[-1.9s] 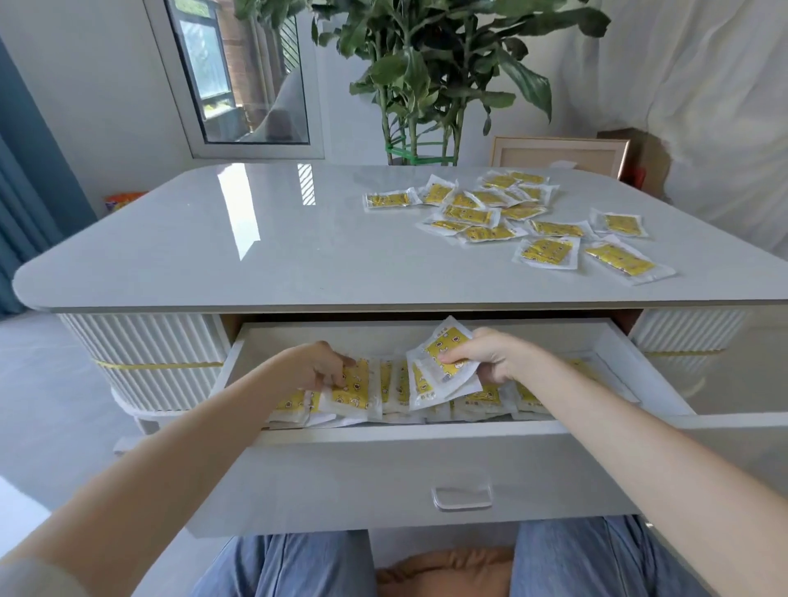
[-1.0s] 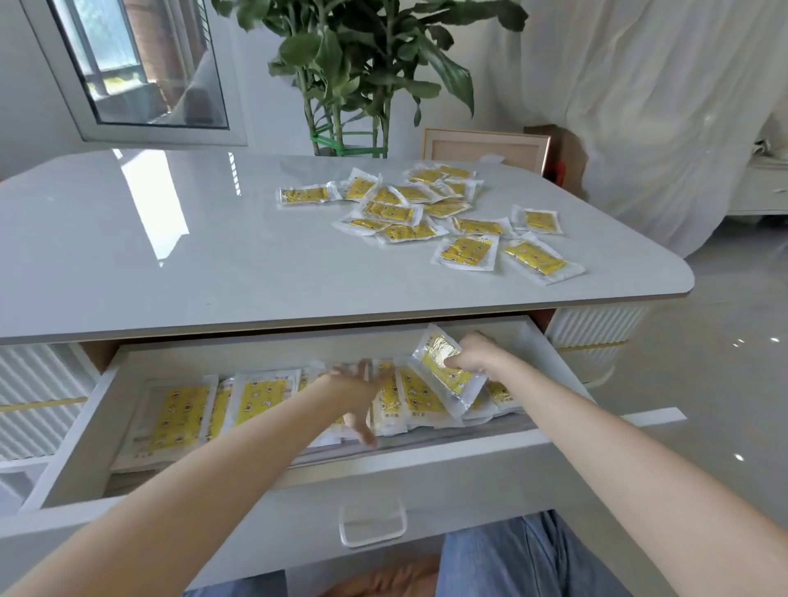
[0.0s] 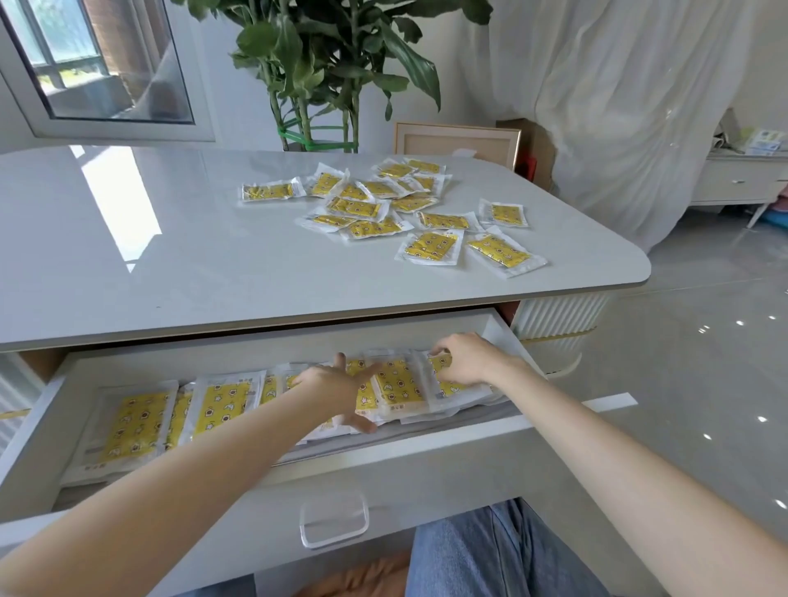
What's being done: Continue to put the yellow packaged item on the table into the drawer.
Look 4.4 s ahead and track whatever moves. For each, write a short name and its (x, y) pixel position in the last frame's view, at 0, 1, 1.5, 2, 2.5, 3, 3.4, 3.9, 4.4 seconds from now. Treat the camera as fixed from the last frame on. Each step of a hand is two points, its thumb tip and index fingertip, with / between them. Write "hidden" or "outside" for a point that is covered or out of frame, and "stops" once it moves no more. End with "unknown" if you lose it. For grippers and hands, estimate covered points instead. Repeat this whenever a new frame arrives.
yellow packet: (329, 220) (329, 220) (328, 222) (280, 249) (202, 269) (216, 250) (225, 257) (210, 255) (183, 253)
yellow packet: (355, 207) (355, 207) (355, 207) (313, 227) (240, 242) (282, 237) (295, 239) (276, 211) (264, 283)
yellow packet: (373, 228) (373, 228) (378, 227) (337, 254) (258, 276) (268, 274) (265, 276) (265, 276) (269, 295)
yellow packet: (431, 246) (427, 240) (413, 242) (367, 264) (334, 272) stops
left hand: (381, 430)/(380, 358) (361, 244)/(356, 211) (358, 231)/(359, 217) (309, 259)/(315, 240) (229, 279)/(240, 255) (224, 262)/(235, 257) (218, 251)/(193, 222) (210, 250)/(168, 223) (184, 249)/(159, 238)
right hand: (443, 372)/(427, 348) (421, 252)/(420, 243) (404, 240)/(418, 244) (347, 266)/(362, 265) (269, 247)/(250, 231) (287, 230)/(297, 237) (278, 245)/(311, 228) (257, 202)/(279, 194) (233, 273)/(247, 277)

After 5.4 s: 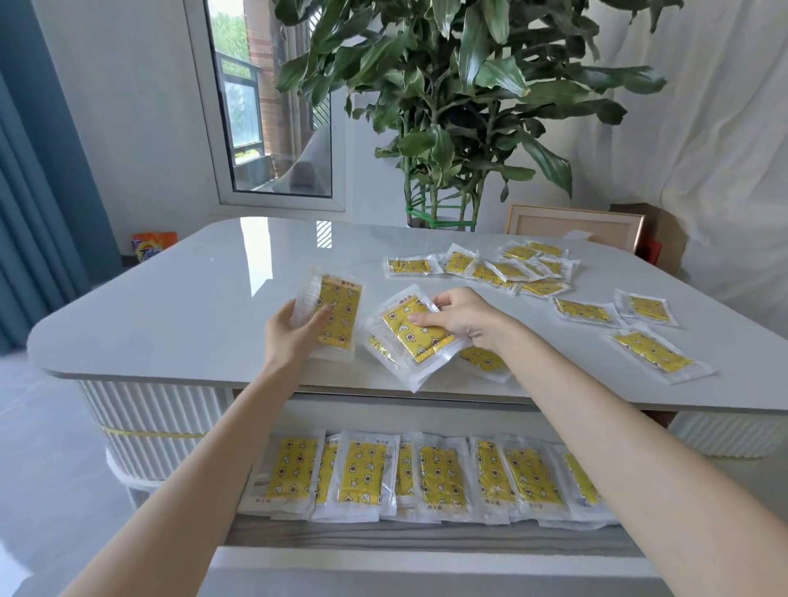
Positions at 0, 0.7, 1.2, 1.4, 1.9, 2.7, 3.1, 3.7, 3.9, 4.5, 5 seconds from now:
yellow packet: (335, 313) (322, 439) (315, 451) (322, 461) (324, 470) (325, 477) stops
yellow packet: (416, 329) (432, 460) (415, 454) (406, 454) (424, 460) (469, 470) (464, 477) (476, 475) stops
yellow packet: (394, 357) (399, 499) (378, 485) (370, 484) hidden hidden hidden hidden hidden hidden hidden
yellow packet: (484, 359) (484, 359) (484, 359) (484, 359) (484, 359) (484, 359) (484, 359) (484, 359) (484, 359) (508, 349) (493, 321)
yellow packet: (653, 351) (653, 351) (653, 351) (653, 351) (653, 351) (653, 351) (653, 351) (653, 351) (653, 351) (657, 351) (620, 344)
left hand: (332, 307)/(325, 302) (316, 452)/(326, 444) (300, 466)/(302, 456) (303, 472)/(307, 468) (318, 463)/(302, 410) (408, 513)/(427, 450) (416, 513)/(433, 446) (431, 480)/(437, 435) (445, 461)/(450, 434) (520, 364)/(516, 340) (501, 331)/(497, 310)
right hand: (405, 323)/(414, 316) (417, 458)/(409, 456) (406, 455)/(414, 456) (397, 454)/(407, 446) (415, 455)/(426, 444) (480, 459)/(485, 450) (469, 515)/(446, 451) (479, 470)/(465, 445) (503, 437)/(493, 430) (604, 365)/(615, 336) (581, 346)/(585, 333)

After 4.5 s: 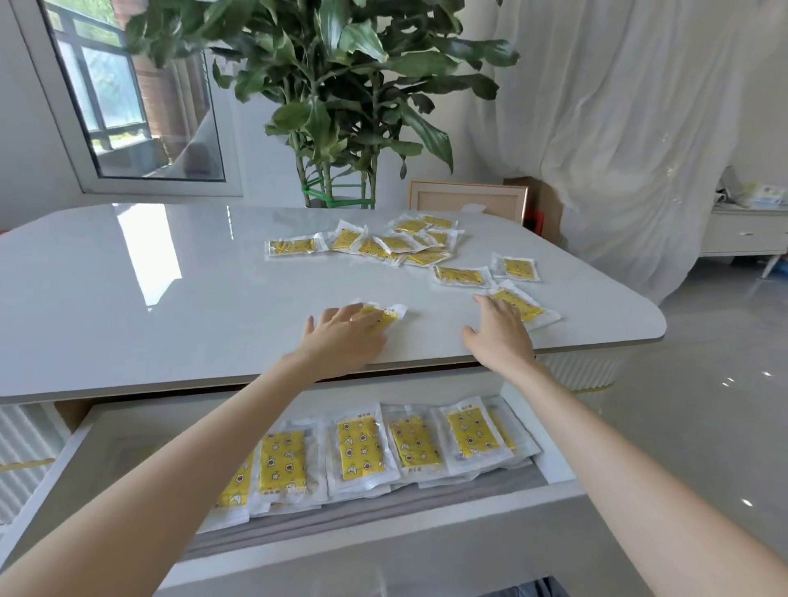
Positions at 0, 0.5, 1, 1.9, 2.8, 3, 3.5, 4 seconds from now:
yellow packet: (376, 318) (368, 293) (361, 284) (212, 301) (191, 310) (191, 310) (191, 310) (182, 309)
yellow packet: (517, 305) (488, 301) (471, 316) (339, 327) (374, 322) (379, 291) (316, 303) (315, 307)
yellow packet: (461, 276) (461, 276) (459, 274) (295, 296) (301, 303) (299, 303) (290, 314) (299, 320)
left hand: (385, 331)/(385, 308) (375, 301)/(374, 282) (370, 295)/(368, 276) (228, 312)/(220, 295) (280, 312)/(289, 300) (277, 314)/(289, 308) (255, 321)/(275, 312) (238, 311)/(261, 300)
right hand: (466, 322)/(477, 294) (446, 308)/(454, 295) (444, 289)/(448, 278) (306, 322)/(294, 314) (356, 316)/(377, 309) (370, 276)/(391, 266) (321, 288)/(333, 293) (292, 303)/(345, 285)

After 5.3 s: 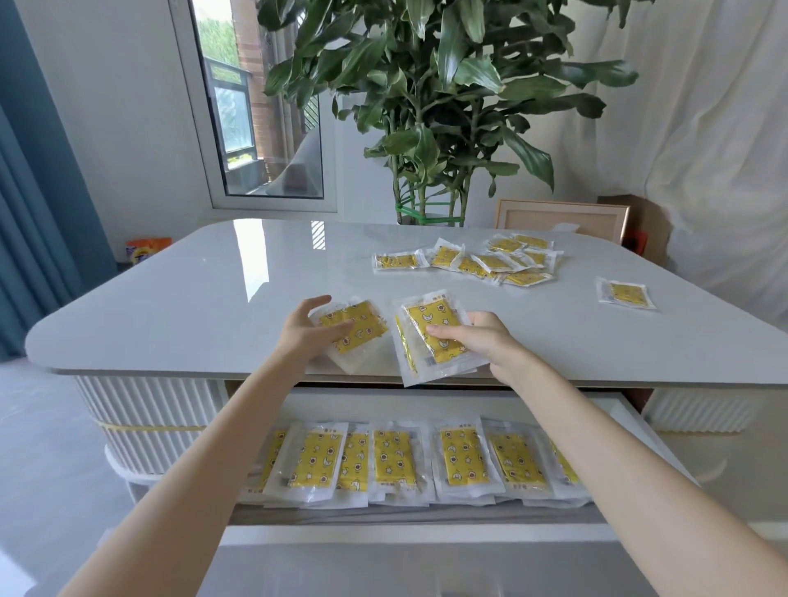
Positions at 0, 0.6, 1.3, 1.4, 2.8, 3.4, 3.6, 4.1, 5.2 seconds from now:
yellow packet: (352, 327) (358, 413) (282, 443) (276, 445) hidden (280, 453) stops
yellow packet: (440, 329) (455, 420) (375, 448) (370, 442) (375, 444) (412, 446) (444, 449) (453, 457) (452, 456)
yellow packet: (414, 350) (431, 456) (349, 487) (343, 481) hidden hidden hidden hidden hidden
left hand: (355, 322)/(333, 296) (348, 404)/(359, 378) (265, 459)/(285, 426) (258, 456)/(275, 425) (269, 510)/(301, 421) (342, 517)/(359, 425) (353, 512)/(384, 424) (369, 512)/(382, 427) (412, 376)/(422, 354)
right hand: (425, 328)/(435, 327) (443, 432)/(445, 424) (365, 456)/(379, 442) (360, 455)/(375, 438) (364, 450)/(387, 431) (425, 440)/(432, 435) (458, 444)/(464, 432) (448, 466)/(442, 429) (480, 361)/(470, 351)

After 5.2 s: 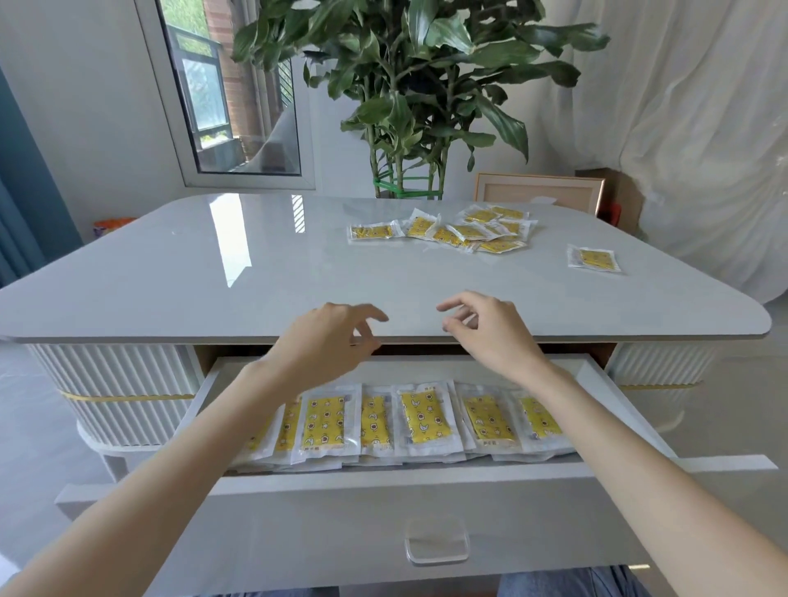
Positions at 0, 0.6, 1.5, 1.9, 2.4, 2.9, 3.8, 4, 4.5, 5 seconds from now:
yellow packet: (372, 231) (372, 231) (370, 228) (351, 240) (336, 261) (323, 288) (318, 285) (315, 284) (308, 280) (308, 276)
yellow packet: (448, 236) (448, 236) (460, 242) (458, 254) (450, 282) (439, 306) (409, 302) (385, 278) (378, 282) (379, 277)
yellow packet: (420, 227) (420, 227) (418, 221) (407, 229) (382, 260) (368, 277) (368, 277) (367, 282) (365, 292) (366, 289)
left hand: (378, 332)/(389, 312) (382, 266)/(373, 240) (388, 240)/(386, 228) (367, 250)/(371, 240) (345, 272)/(356, 263) (320, 271)/(318, 261) (330, 284)/(302, 255) (319, 279)/(297, 252) (310, 273)/(289, 248) (307, 265)/(280, 238)
right hand: (446, 317)/(437, 309) (443, 272)/(444, 251) (412, 240)/(412, 231) (409, 254)/(406, 245) (395, 287)/(386, 279) (424, 289)/(424, 268) (397, 300)/(415, 288) (366, 277)/(392, 270) (360, 280)/(400, 264) (363, 275)/(394, 261)

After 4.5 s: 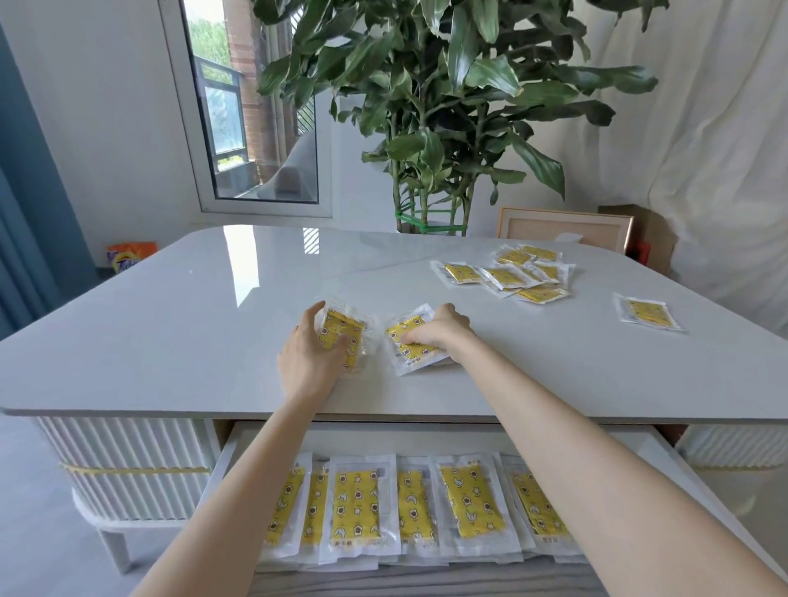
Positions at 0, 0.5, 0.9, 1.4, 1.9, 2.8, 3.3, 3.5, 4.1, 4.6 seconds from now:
yellow packet: (341, 336) (342, 335) (354, 347) (436, 454) (492, 528) (535, 499) (552, 498) (555, 500) (560, 504) (573, 505)
yellow packet: (415, 337) (419, 334) (452, 336) (536, 450) (593, 498) (625, 490) (632, 494) (625, 497) (622, 497) (632, 498)
yellow packet: (406, 354) (411, 355) (443, 363) (530, 488) (583, 537) (599, 509) (604, 505) (608, 508) (613, 508) hidden
left hand: (344, 331)/(322, 300) (343, 324)/(314, 292) (351, 334)/(337, 333) (431, 437)/(428, 418) (485, 508)/(492, 502) (524, 487)/(518, 477) (546, 487)/(526, 472) (549, 488)/(518, 454) (547, 559)/(559, 477) (573, 554)/(568, 474)
right hand: (398, 336)/(440, 317) (403, 334)/(436, 315) (438, 328)/(469, 307) (520, 449)/(522, 422) (573, 505)/(577, 492) (638, 469)/(659, 481) (646, 485)/(623, 463) (613, 524)/(584, 461) (617, 529)/(587, 470) (655, 544)/(601, 473)

